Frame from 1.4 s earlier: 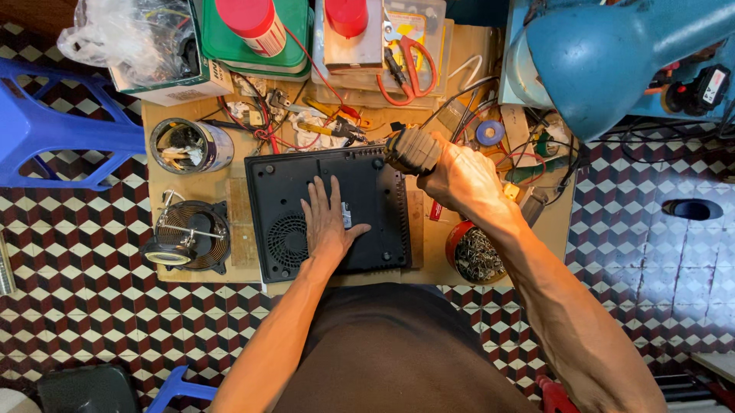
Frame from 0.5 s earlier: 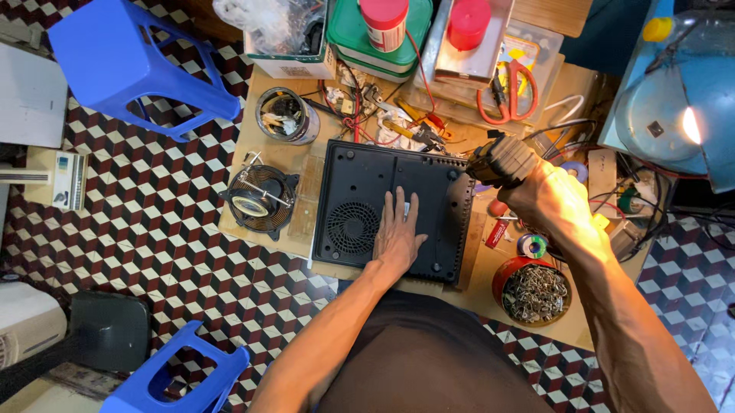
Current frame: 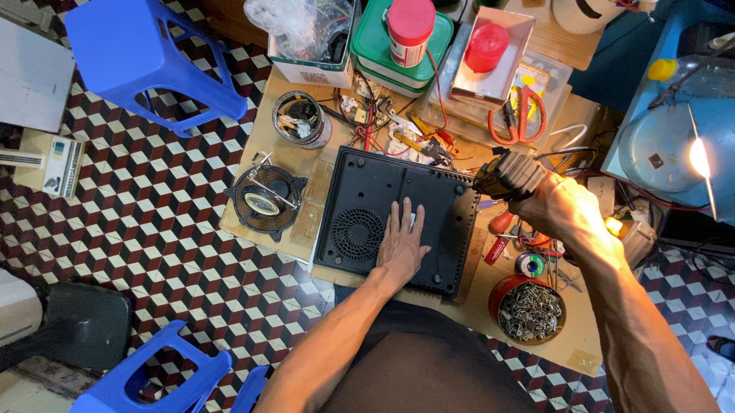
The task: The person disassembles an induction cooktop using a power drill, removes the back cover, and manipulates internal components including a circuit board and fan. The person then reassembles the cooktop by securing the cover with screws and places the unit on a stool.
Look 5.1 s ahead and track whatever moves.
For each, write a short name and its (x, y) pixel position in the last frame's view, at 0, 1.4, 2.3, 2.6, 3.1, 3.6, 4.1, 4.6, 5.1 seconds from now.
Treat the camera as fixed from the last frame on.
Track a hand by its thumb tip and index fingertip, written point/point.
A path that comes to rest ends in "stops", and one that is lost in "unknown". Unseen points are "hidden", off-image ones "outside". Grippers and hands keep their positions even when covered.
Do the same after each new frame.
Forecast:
yellow and black cordless drill: (511, 177) (558, 323) (553, 396) (521, 399) outside (439, 406) (384, 280) (365, 243) (362, 202)
left hand: (428, 248)/(420, 206) (430, 260)/(428, 225) (441, 286)/(449, 292) (423, 290)/(430, 297) (404, 293)/(412, 299) (372, 274)/(384, 286) (361, 215)/(370, 215) (366, 217)/(374, 216) (355, 218)/(346, 203)
right hand: (511, 197)/(526, 192) (527, 333)/(536, 323) (513, 411)/(518, 386) outside/(496, 395) outside/(476, 407) outside/(446, 367) (395, 312)/(407, 253) (391, 289)/(394, 228) (380, 236)/(392, 203)

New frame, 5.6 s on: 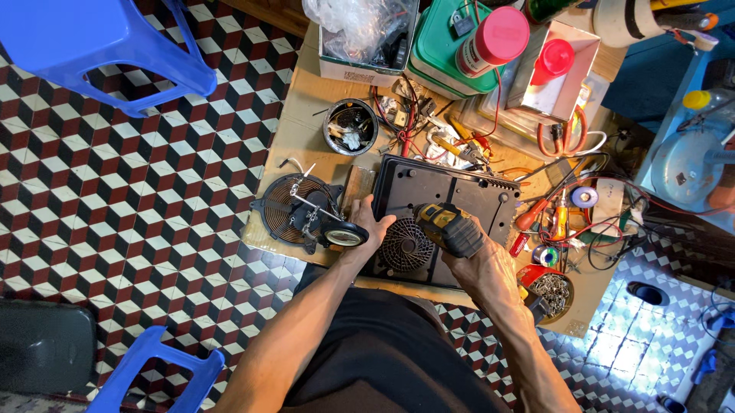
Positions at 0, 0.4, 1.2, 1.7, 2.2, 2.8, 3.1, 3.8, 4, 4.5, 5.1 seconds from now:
black induction cooktop: (441, 227) (441, 227) (433, 242) (439, 243) (429, 228) (438, 237) (440, 239) (543, 398) outside outside outside
yellow and black cordless drill: (451, 231) (453, 230) (438, 246) (590, 331) (553, 281) (562, 300) (562, 300) (562, 300) (562, 300) (562, 300) hidden
left hand: (395, 218)/(368, 193) (397, 215)/(370, 190) (398, 222)/(377, 195) (386, 222)/(358, 215) (379, 235)/(336, 216) (378, 210)/(345, 203) (364, 197)/(356, 204) (462, 263)/(470, 257) (518, 324)/(518, 318) outside outside
right hand: (445, 250)/(456, 219) (446, 248)/(455, 221) (448, 261)/(450, 217) (565, 330)/(557, 321) (540, 284)/(531, 282) (485, 252)/(484, 249) (501, 242)/(487, 245) outside outside outside outside

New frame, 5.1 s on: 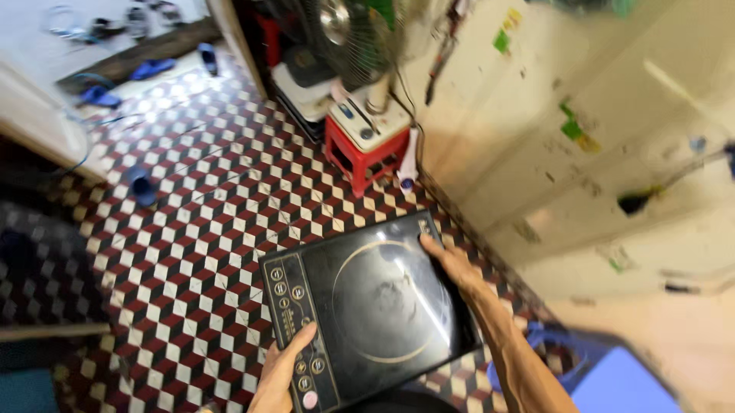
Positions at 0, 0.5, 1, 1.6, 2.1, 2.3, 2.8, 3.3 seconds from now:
black induction cooktop: (367, 310) (387, 326) (417, 312) outside outside outside outside outside
left hand: (308, 330)/(310, 328) (330, 293)/(322, 311) (371, 280)/(369, 290) (489, 373)/(478, 358) (549, 405)/(534, 398) (546, 401)/(531, 390) (530, 398)/(518, 368) outside
right hand: (424, 239)/(432, 240) (454, 310)/(443, 323) (481, 322)/(463, 334) outside outside outside outside outside

